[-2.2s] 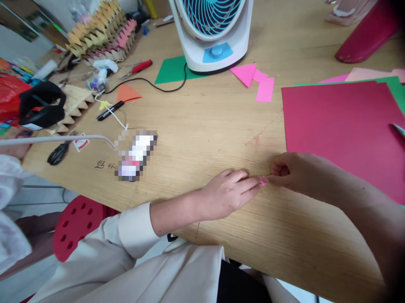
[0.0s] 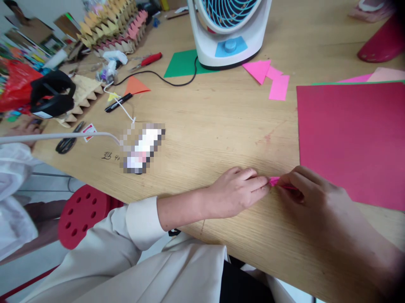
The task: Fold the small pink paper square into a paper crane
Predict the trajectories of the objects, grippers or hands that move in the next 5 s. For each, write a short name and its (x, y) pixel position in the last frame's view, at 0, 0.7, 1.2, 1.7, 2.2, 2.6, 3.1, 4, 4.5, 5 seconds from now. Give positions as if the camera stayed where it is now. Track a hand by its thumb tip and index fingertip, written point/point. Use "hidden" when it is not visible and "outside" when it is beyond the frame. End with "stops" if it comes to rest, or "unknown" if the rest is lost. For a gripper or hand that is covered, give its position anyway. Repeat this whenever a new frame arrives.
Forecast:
small pink folded paper crane: (274, 181) (278, 180) (279, 181) (280, 181) (280, 180) (280, 182) (271, 186) (273, 188) stops
left hand: (257, 191)/(270, 186) (261, 192)/(279, 183) (256, 193)/(275, 184) (266, 205)/(275, 182) (268, 206)/(276, 182) (267, 209)/(276, 183) (263, 194)/(275, 186) (259, 184)/(268, 177) (261, 178)/(263, 182) (264, 182)/(262, 183)

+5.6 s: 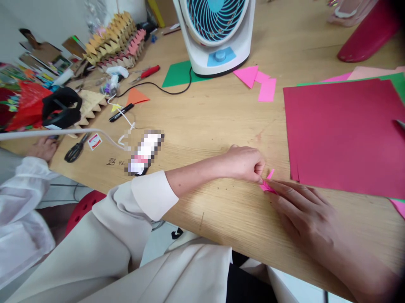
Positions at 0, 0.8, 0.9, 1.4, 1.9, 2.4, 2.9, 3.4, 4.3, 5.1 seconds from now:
left hand: (259, 180)/(255, 179) (257, 179)/(257, 185) (257, 179)/(257, 185) (259, 181)/(257, 185) (257, 180)/(261, 188) (258, 180)/(260, 186) (258, 181)/(260, 186) (258, 180)/(262, 187) (262, 184)/(261, 187) (255, 194)/(265, 188)

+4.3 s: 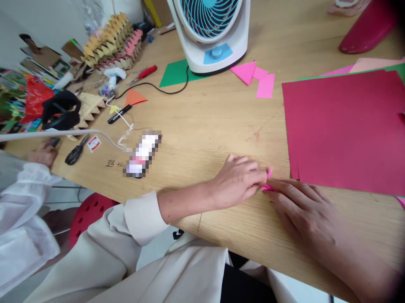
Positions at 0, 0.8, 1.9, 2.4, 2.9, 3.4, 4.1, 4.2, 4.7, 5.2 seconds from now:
small pink folded paper crane: (267, 183) (264, 182) (261, 180) (262, 181) (279, 183) (266, 158) (263, 161) stops
left hand: (261, 183)/(260, 187) (253, 194)/(264, 187) (253, 214)/(259, 186) (260, 185)/(253, 186) (276, 187)/(260, 184) (269, 161)/(257, 161) (264, 164)/(249, 168) (263, 166)/(249, 170) (256, 162)/(235, 175) (263, 163)/(244, 166)
right hand: (277, 205)/(265, 193) (280, 206)/(263, 193) (284, 210)/(262, 189) (276, 209)/(261, 189) (283, 189)/(281, 181) (260, 165)/(264, 169) (260, 164)/(263, 169) (260, 165)/(262, 170) (264, 168)/(263, 170) (261, 166)/(260, 170)

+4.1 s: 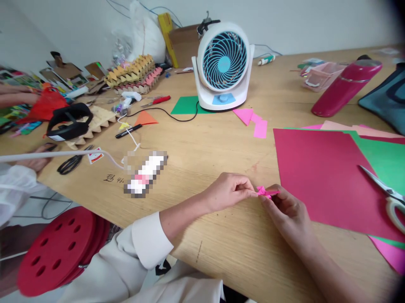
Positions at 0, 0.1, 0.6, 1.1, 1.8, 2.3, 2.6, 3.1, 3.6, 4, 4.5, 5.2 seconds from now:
left hand: (265, 196)/(251, 198) (265, 198)/(251, 200) (260, 195)/(240, 204) (265, 196)/(247, 196) (261, 189)/(252, 188) (265, 192)/(253, 192) (262, 193)/(249, 197) (265, 198)/(253, 199) (266, 203)/(254, 201) (266, 198)/(254, 195) (270, 204)/(260, 198) (267, 199)/(255, 197)
right hand: (260, 195)/(262, 200) (260, 196)/(261, 201) (264, 199)/(263, 201) (262, 198)/(261, 201) (262, 195)/(258, 199) (259, 197)/(259, 197) (264, 196)/(262, 195) (263, 196)/(261, 198) (265, 200)/(264, 204) (255, 204)/(253, 195) (253, 206)/(252, 204) (256, 205)/(253, 203)

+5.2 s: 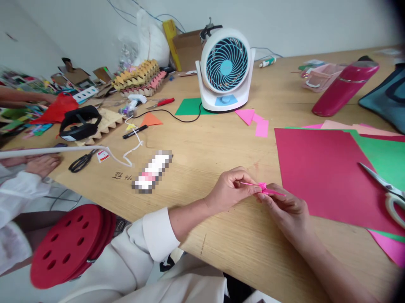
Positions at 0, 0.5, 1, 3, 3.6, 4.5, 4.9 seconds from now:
left hand: (267, 192)/(256, 191) (265, 192)/(259, 194) (267, 191)/(251, 192) (311, 268)/(307, 234) (271, 184)/(259, 183) (270, 191)/(256, 190) (271, 192)/(260, 190)
right hand: (257, 199)/(254, 197) (259, 198)/(257, 200) (258, 199)/(262, 206) (265, 195)/(262, 201) (263, 193)/(257, 192) (258, 196)/(258, 201) (259, 195)/(259, 198)

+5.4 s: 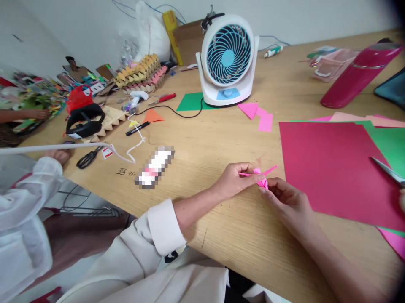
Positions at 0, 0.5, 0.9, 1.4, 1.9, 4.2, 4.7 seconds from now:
small pink folded paper crane: (260, 177) (261, 177) (262, 177) (261, 177) (261, 177) (260, 175) (255, 169)
left hand: (267, 177)/(255, 180) (271, 181)/(255, 182) (272, 186)/(259, 184) (272, 182)/(260, 185) (273, 182)/(263, 184) (266, 176)/(257, 177) (263, 170)/(258, 174)
right hand: (258, 191)/(259, 187) (258, 191)/(261, 191) (259, 189)/(265, 195) (255, 188)/(259, 190) (256, 186)/(259, 189) unknown

